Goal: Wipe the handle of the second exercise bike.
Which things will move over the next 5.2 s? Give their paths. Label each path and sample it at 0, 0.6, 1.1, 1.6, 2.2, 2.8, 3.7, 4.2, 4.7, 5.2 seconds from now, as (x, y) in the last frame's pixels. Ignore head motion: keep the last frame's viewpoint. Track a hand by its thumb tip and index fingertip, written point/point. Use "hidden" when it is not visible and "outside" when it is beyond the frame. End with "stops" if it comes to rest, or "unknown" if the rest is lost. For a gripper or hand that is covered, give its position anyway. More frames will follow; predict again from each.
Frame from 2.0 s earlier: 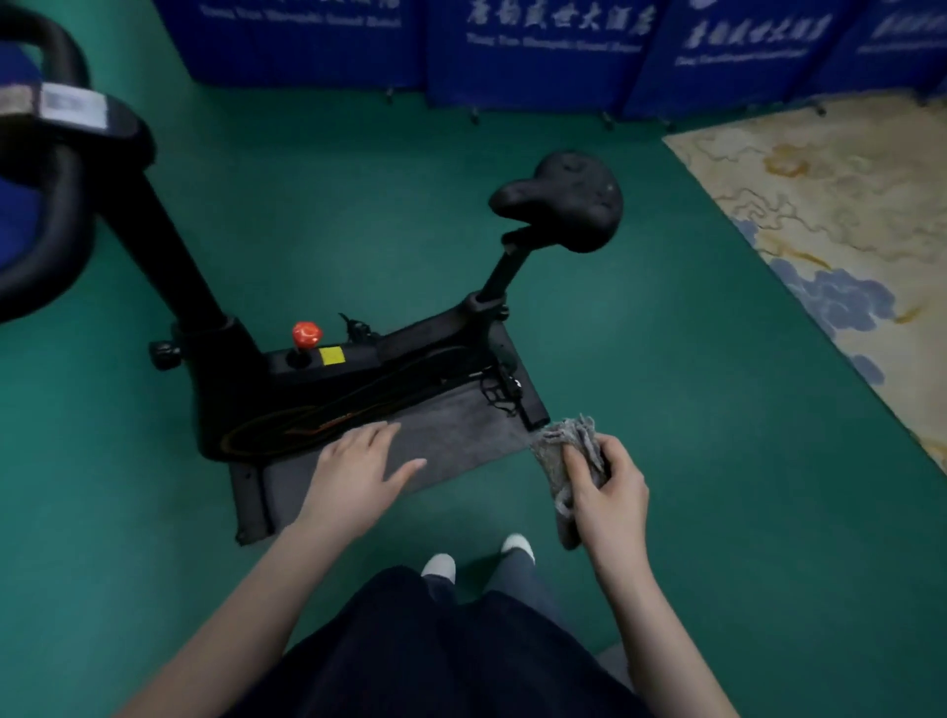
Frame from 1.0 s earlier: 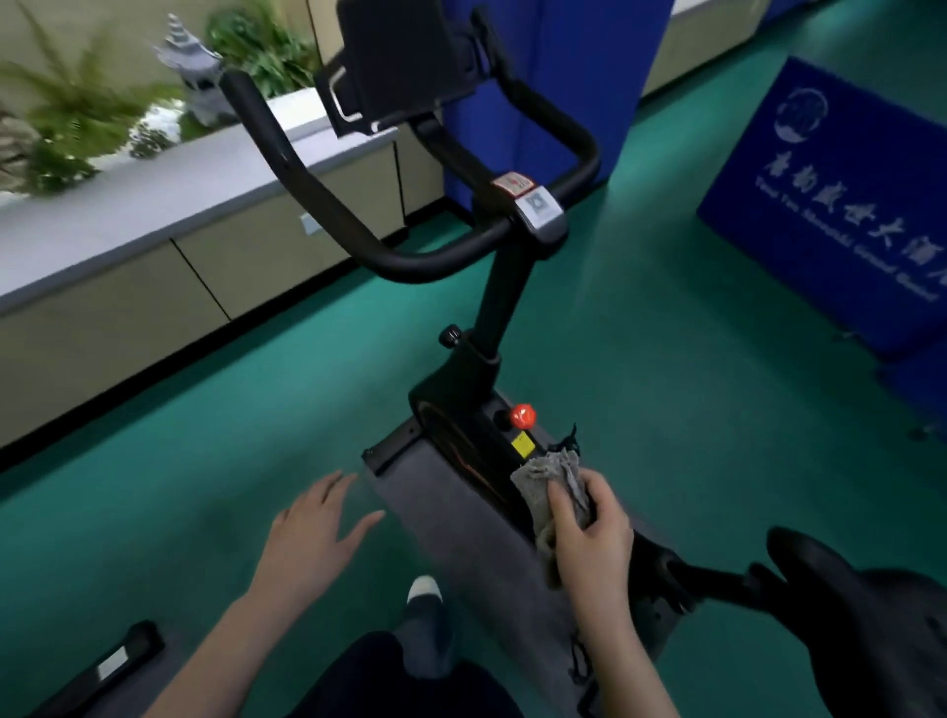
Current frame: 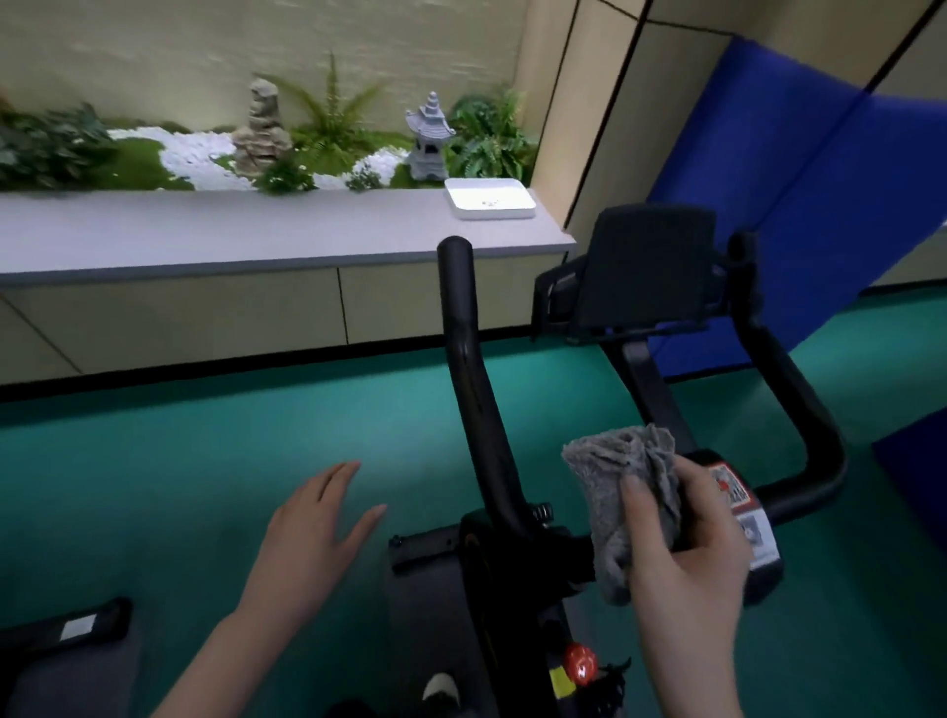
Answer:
gray cleaning cloth: (618, 491) (505, 232) (446, 241) (469, 233) (500, 269) (450, 297) (479, 265) (489, 351) (489, 355) (434, 254)
left hand: (380, 507)/(354, 458) (451, 297)/(434, 262) (459, 300)/(440, 257) (451, 311)/(441, 279) (450, 309)/(442, 279) (436, 313)/(438, 285) (439, 310)/(435, 285) (446, 311)/(436, 283) (450, 314)/(453, 296) (450, 343)/(447, 327)
right hand: (624, 480)/(629, 464) (504, 226)/(497, 207) (463, 236)/(423, 220) (475, 229)/(463, 222) (497, 275)/(502, 257) (461, 309)/(457, 280) (486, 265)/(470, 249) (485, 329)/(466, 318) (489, 352)/(479, 327) (437, 254)/(419, 234)

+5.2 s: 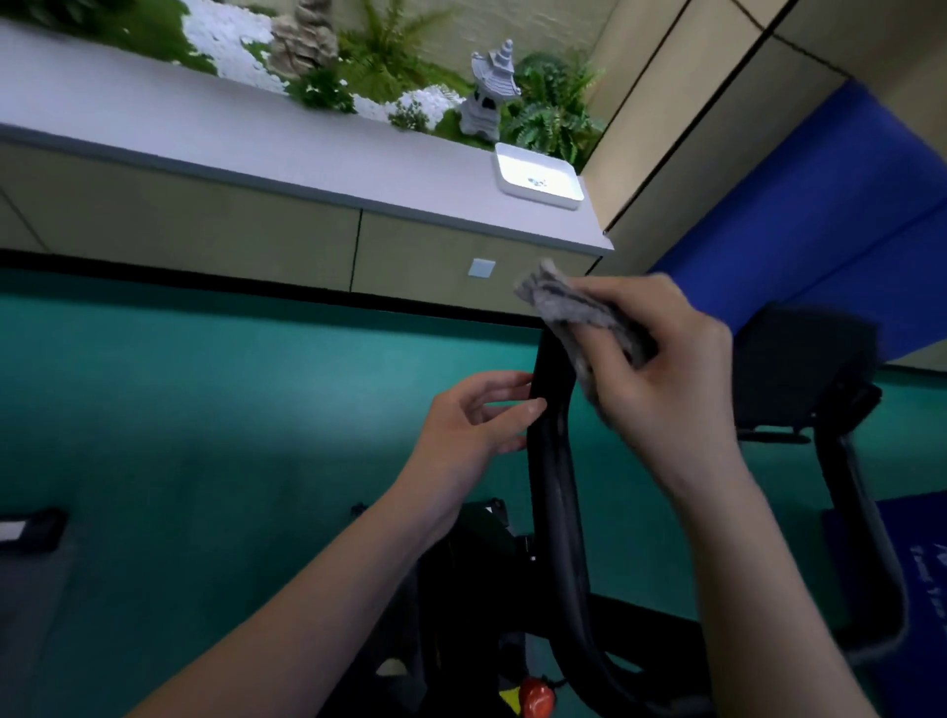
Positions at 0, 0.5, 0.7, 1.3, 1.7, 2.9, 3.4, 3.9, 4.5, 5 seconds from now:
gray cleaning cloth: (574, 315) (497, 388) (506, 340) (564, 454) (615, 476) (575, 536) (588, 473) (597, 567) (621, 562) (597, 648)
left hand: (539, 406)/(538, 382) (554, 452)/(527, 422) (560, 467)/(532, 429) (516, 475)/(513, 438) (526, 417)/(557, 358) (542, 462)/(562, 418) (554, 502)/(568, 456) (557, 507)/(566, 461) (560, 535)/(578, 473) (574, 578)/(584, 518)
right hand: (577, 316)/(562, 285) (513, 369)/(490, 373) (524, 318)/(504, 317) (594, 460)/(563, 430) (623, 481)/(613, 442) (588, 563)/(570, 520) (581, 450)/(568, 435) (562, 508)/(542, 506) (613, 536)/(601, 520) (605, 670)/(587, 624)

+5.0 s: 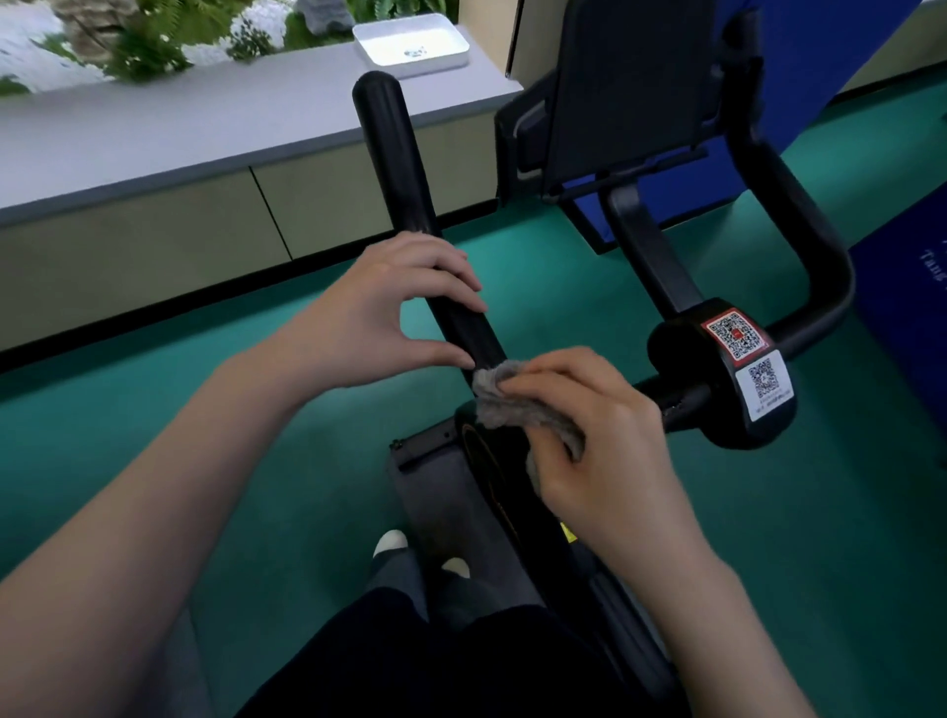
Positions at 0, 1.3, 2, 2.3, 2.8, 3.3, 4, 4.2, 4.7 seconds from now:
gray cleaning cloth: (522, 407) (605, 450) (517, 469) (484, 436) (436, 339) (496, 453) (651, 483) (623, 425) (668, 424)
left hand: (482, 359)/(484, 311) (470, 359)/(477, 310) (465, 351)/(480, 307) (450, 317)/(478, 301) (416, 250)/(442, 261) (432, 277)/(452, 282) (520, 439)/(536, 409) (541, 455)/(549, 411) (593, 460)/(582, 435)
right hand: (538, 421)/(505, 391) (618, 459)/(632, 431) (511, 481)/(535, 470) (472, 448)/(493, 442) (414, 356)/(432, 341) (506, 458)/(520, 460) (656, 486)/(674, 463) (635, 460)/(639, 411) (685, 452)/(690, 403)

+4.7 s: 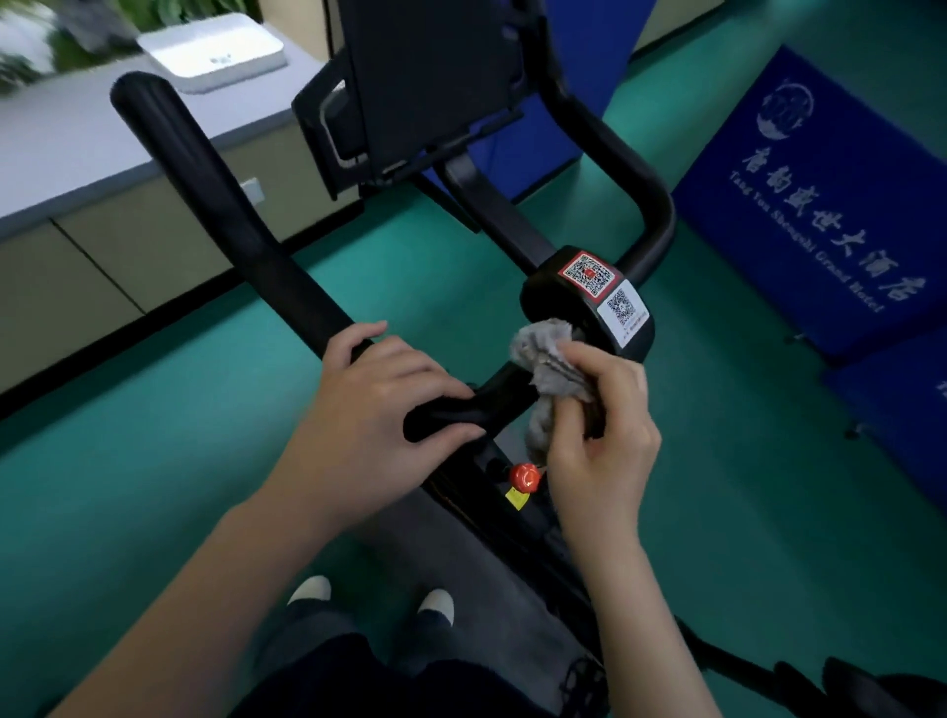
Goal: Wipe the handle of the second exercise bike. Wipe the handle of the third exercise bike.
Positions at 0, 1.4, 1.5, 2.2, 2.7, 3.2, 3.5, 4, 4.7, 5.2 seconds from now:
gray cleaning cloth: (550, 373) (445, 376) (460, 366) (559, 438) (527, 411) (505, 463) (531, 446) (564, 448) (508, 585) outside
left hand: (490, 429)/(476, 408) (452, 422)/(424, 370) (447, 421)/(420, 357) (492, 437)/(471, 404) (488, 433)/(468, 402) (485, 437)/(465, 399) (487, 437)/(466, 403) (479, 437)/(463, 380) (434, 639)/(388, 584) outside
right hand: (573, 393)/(562, 347) (458, 364)/(429, 362) (476, 352)/(450, 345) (577, 432)/(580, 412) (536, 400)/(544, 404) (509, 447)/(514, 442) (540, 435)/(542, 419) (572, 433)/(576, 417) (498, 555)/(490, 561) outside

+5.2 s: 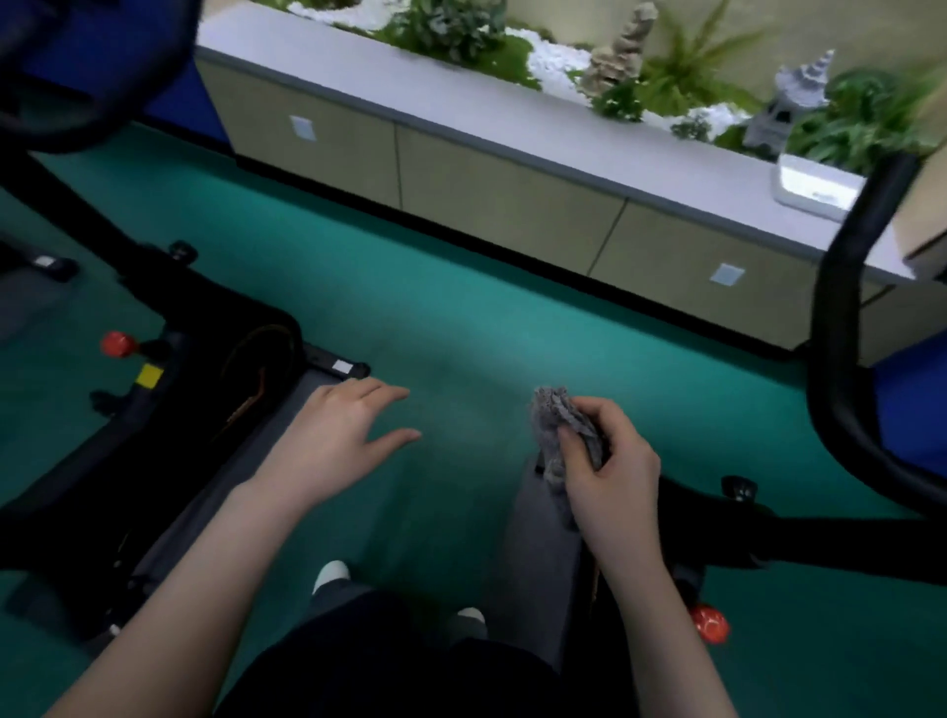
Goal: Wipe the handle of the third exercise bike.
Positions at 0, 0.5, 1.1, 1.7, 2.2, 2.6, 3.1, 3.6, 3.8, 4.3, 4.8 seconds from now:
gray cleaning cloth: (562, 441) (198, 396) (17, 332) (0, 174) outside outside outside (8, 107) outside outside outside
left hand: (416, 436)/(402, 394) (94, 442)/(84, 402) outside outside outside outside outside outside outside outside outside
right hand: (560, 431)/(557, 413) (214, 390)/(167, 384) (30, 330)/outside (7, 171)/outside (7, 103)/outside outside (13, 100)/outside (17, 97)/(8, 98) outside outside outside

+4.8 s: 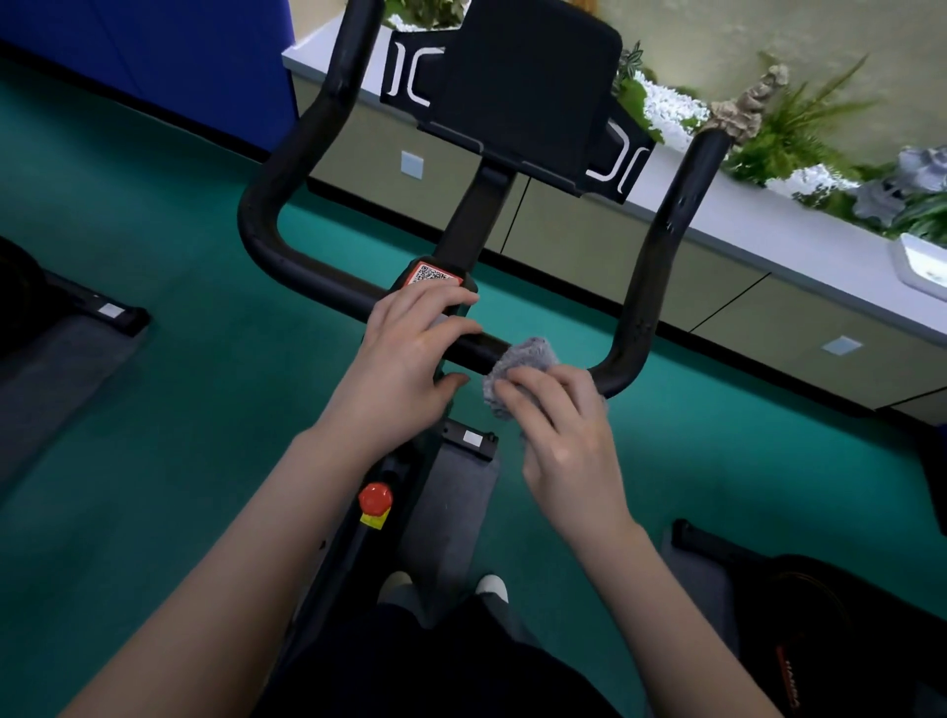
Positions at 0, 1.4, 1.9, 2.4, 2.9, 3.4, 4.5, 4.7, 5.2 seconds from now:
gray cleaning cloth: (519, 373) (519, 439) (556, 437) (590, 455) (664, 419) (572, 353) (638, 314) (612, 381) (643, 366)
left hand: (461, 380)/(469, 332) (513, 384)/(520, 333) (533, 385)/(529, 349) (519, 386)/(528, 348) (518, 384)/(528, 348) (531, 388)/(524, 350) (528, 384)/(520, 354) (527, 387)/(522, 354) (588, 381)/(558, 354)
right hand: (544, 406)/(512, 379) (520, 403)/(518, 393) (556, 420)/(560, 410) (593, 438)/(600, 434) (667, 410)/(687, 399) (589, 358)/(567, 336) (667, 330)/(647, 296) (630, 402)/(629, 365) (652, 382)/(659, 345)

